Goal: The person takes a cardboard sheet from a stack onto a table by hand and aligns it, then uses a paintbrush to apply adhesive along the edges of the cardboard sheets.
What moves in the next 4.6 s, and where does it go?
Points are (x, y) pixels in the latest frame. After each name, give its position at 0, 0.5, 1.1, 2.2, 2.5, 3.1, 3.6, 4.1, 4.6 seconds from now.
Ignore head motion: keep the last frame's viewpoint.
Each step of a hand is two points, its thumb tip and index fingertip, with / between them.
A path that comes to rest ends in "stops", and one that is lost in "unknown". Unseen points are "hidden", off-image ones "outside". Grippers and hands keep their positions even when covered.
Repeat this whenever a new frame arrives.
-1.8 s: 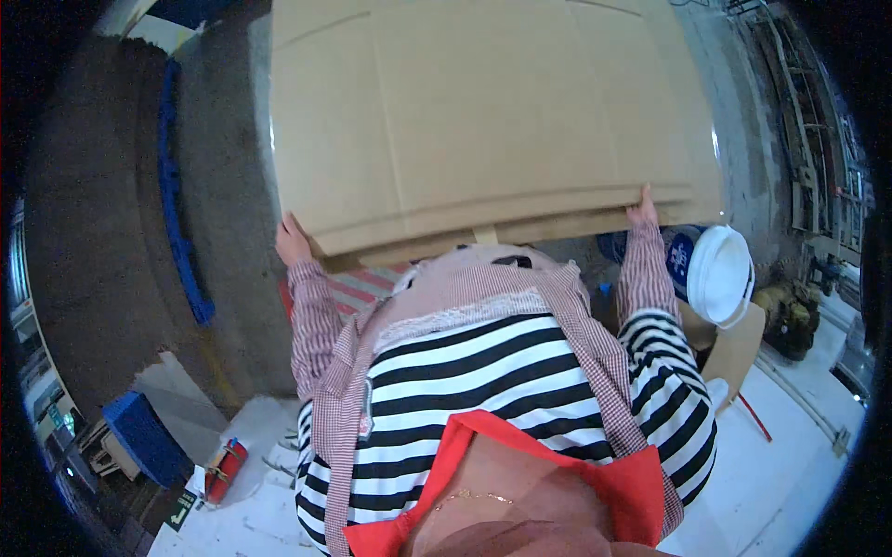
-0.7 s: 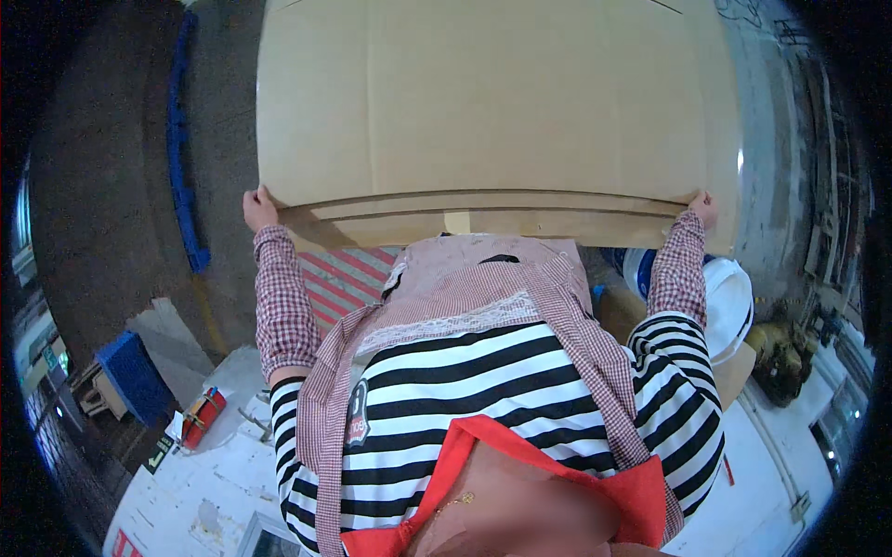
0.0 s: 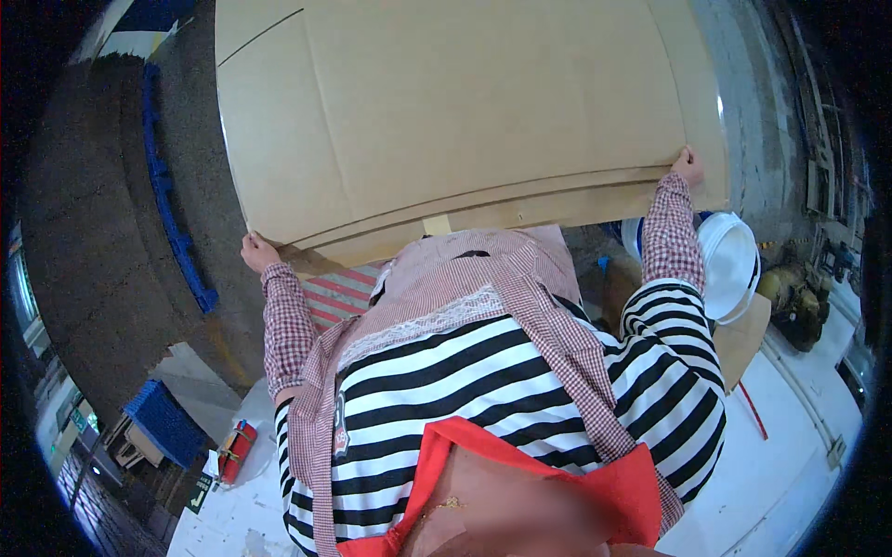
bunch of flat brown cardboard sheets: (443, 81) (433, 100) (431, 94) (425, 96) (431, 86) (437, 82) (424, 87) (439, 72) (429, 48)
left hand: (252, 232)/(252, 235) (251, 231)/(252, 233) (248, 232)/(247, 239) (241, 226)/(247, 228) (248, 227)/(246, 234) (245, 246)/(266, 246) (242, 227)/(252, 235) (245, 221)/(256, 234) (248, 221)/(240, 226)
right hand: (683, 147)/(688, 149) (686, 145)/(689, 148) (691, 141)/(695, 151) (696, 144)/(696, 151) (692, 142)/(695, 153) (697, 156)/(701, 158) (696, 142)/(693, 152) (687, 139)/(683, 147) (673, 122)/(683, 128)

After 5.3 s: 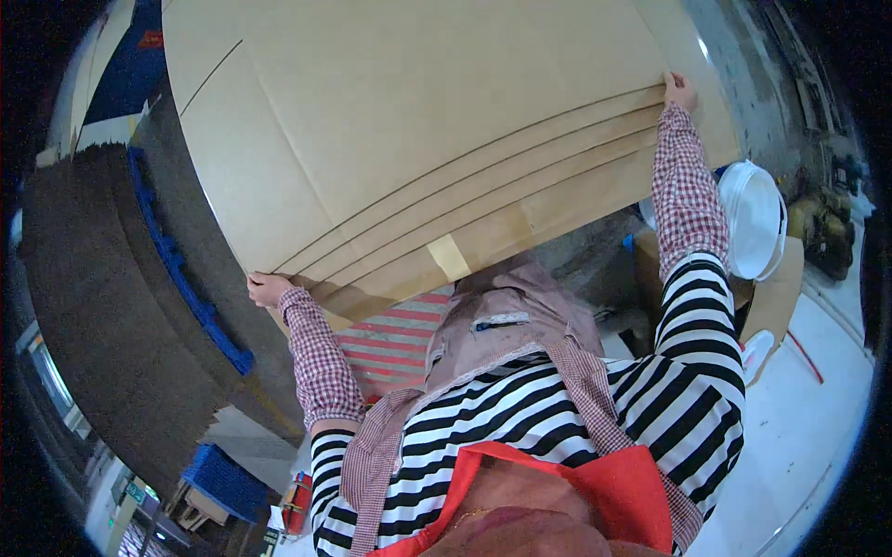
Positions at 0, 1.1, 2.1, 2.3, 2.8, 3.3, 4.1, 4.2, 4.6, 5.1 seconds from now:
bunch of flat brown cardboard sheets: (397, 91) (716, 67) (716, 67) (716, 67) (716, 67) (630, 72) (315, 125) (321, 115) (328, 115) (333, 115)
paintbrush with red-tipped wooden handle: hidden (714, 379) (755, 227) (716, 195) (710, 191) (727, 213) (645, 129) (596, 139) (462, 155) (432, 240)
left hand: (250, 275)/(251, 278) (345, 189)/(359, 190) (358, 236)/(372, 230) (358, 239)/(374, 230) (361, 241)/(386, 227) (366, 259)/(377, 252) (328, 245)/(341, 234) (335, 236)/(348, 225) (337, 240)/(357, 221) (340, 233)/(360, 217)
right hand: (665, 72)/(673, 74) (702, 393)/(701, 390) (761, 233)/(760, 227) (720, 195)/(719, 191) (714, 189)/(711, 186) (740, 200)/(730, 204) (713, 147)/(689, 140) (669, 134)/(644, 134) (483, 162)/(487, 159) (446, 244)/(453, 242)

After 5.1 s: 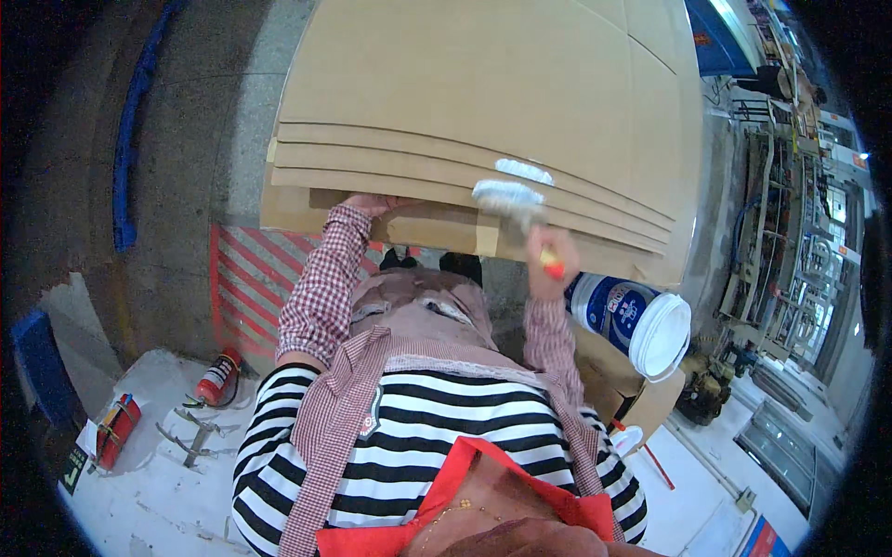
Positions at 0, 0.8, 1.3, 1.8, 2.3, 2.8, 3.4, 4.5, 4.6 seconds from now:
bunch of flat brown cardboard sheets: (488, 72) (482, 79) (479, 73) (476, 69) (475, 66) (475, 68) hidden (546, 79) (550, 80)
paintbrush with red-tipped wooden handle: (527, 223) (485, 242) (500, 189) (476, 178) (473, 242) (479, 183) (484, 194) (594, 199) (593, 202)
right hand: (539, 233)/(544, 235) (494, 245)/(498, 242) (509, 196)/(515, 199) (489, 188)/(494, 192) (478, 236)/(485, 235) (489, 181)/(494, 182) (495, 194)/(500, 192) (600, 219)/(601, 220) (601, 220)/(602, 222)

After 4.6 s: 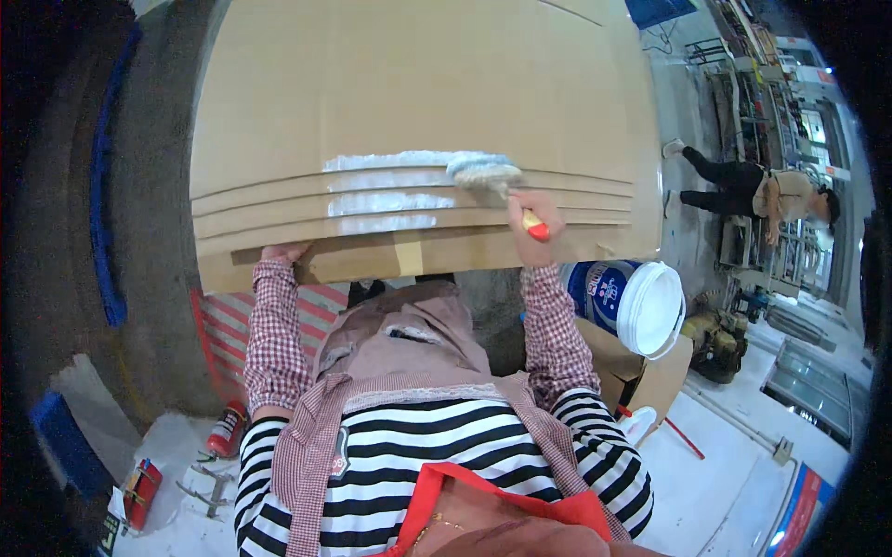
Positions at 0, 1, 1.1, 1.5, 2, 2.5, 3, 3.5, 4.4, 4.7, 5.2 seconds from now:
bunch of flat brown cardboard sheets: (411, 77) (426, 75) (425, 75) (425, 80) (420, 84) (424, 86) (425, 86) (427, 86) (430, 76) (451, 37) (440, 57)
paintbrush with red-tipped wooden handle: (506, 191) (573, 190) (568, 194) (572, 219) (561, 195) (509, 201) (529, 235) (561, 242) (576, 262) (602, 265) (584, 192)
left hand: (271, 218)/(291, 209) (256, 221)/(277, 212) (254, 223)/(274, 213) (259, 222)/(279, 211) (263, 220)/(282, 210) (267, 215)/(290, 207) (268, 214)/(288, 206) (268, 215)/(288, 204) (260, 216)/(279, 202) (266, 210)/(288, 190) (258, 200)/(280, 189)
right hand: (520, 209)/(522, 210) (583, 207)/(584, 210) (585, 205)/(586, 208) (588, 215)/(586, 217) (564, 216)/(566, 217) (520, 217)/(523, 215) (545, 244)/(547, 244) (578, 248)/(576, 249) (596, 284)/(593, 280) (626, 292)/(619, 282) (598, 217)/(595, 212)

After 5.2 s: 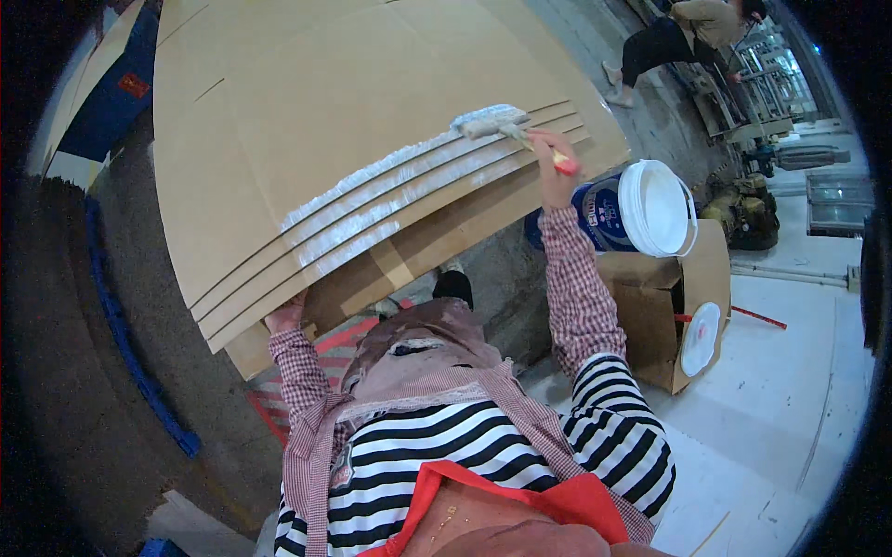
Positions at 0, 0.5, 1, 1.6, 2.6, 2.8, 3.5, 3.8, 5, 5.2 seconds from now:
bunch of flat brown cardboard sheets: (341, 95) (340, 105) (332, 114) (343, 126) (309, 144) (306, 148) (305, 139) (303, 139) (345, 116) (347, 111)
paintbrush with red-tipped wooden handle: (516, 135) (528, 165) (476, 218) (450, 209) (387, 290) (351, 260) (347, 253) (332, 258) (461, 185) (492, 216)
left hand: (257, 290)/(272, 272) (257, 292)/(272, 274) (260, 291)/(275, 274) (264, 288)/(281, 270) (282, 281)/(299, 265) (286, 278)/(301, 266) (287, 280)/(301, 266) (285, 280)/(299, 267) (269, 291)/(283, 276) (269, 294)/(282, 280)
right hand: (541, 149)/(536, 146) (550, 176)/(547, 177) (495, 218)/(496, 215) (463, 229)/(466, 226) (390, 276)/(394, 273) (373, 278)/(378, 276) (360, 260)/(367, 259) (340, 263)/(349, 260) (478, 194)/(481, 193) (510, 209)/(511, 208)

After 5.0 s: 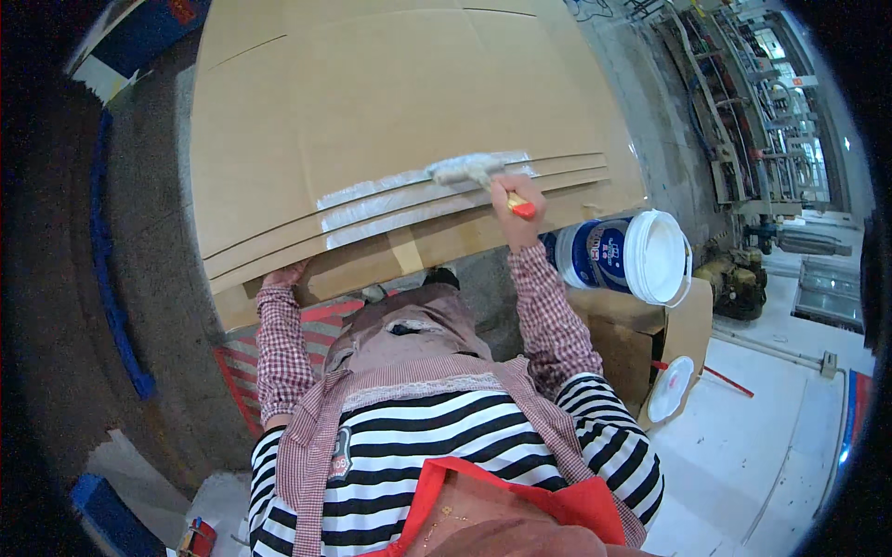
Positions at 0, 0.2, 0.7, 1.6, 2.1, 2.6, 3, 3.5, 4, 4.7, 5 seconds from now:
bunch of flat brown cardboard sheets: (387, 95) (389, 91) (388, 91) (387, 90) (384, 67) (387, 85) (373, 101) (373, 99) (385, 91) stops
paintbrush with red-tipped wooden handle: (485, 182) (505, 218) (546, 204) (494, 251) (480, 224) (517, 214) (499, 199) (430, 236) (476, 197) (539, 215) (555, 198)
right hand: (498, 194)/(501, 194) (523, 216)/(524, 215) (563, 205)/(564, 209) (512, 250)/(515, 250) (488, 250)/(492, 250) (555, 232)/(547, 228) (545, 223)/(533, 210) (447, 253)/(445, 245) (487, 224)/(485, 216) (558, 227)/(553, 221) (576, 219)/(570, 212)

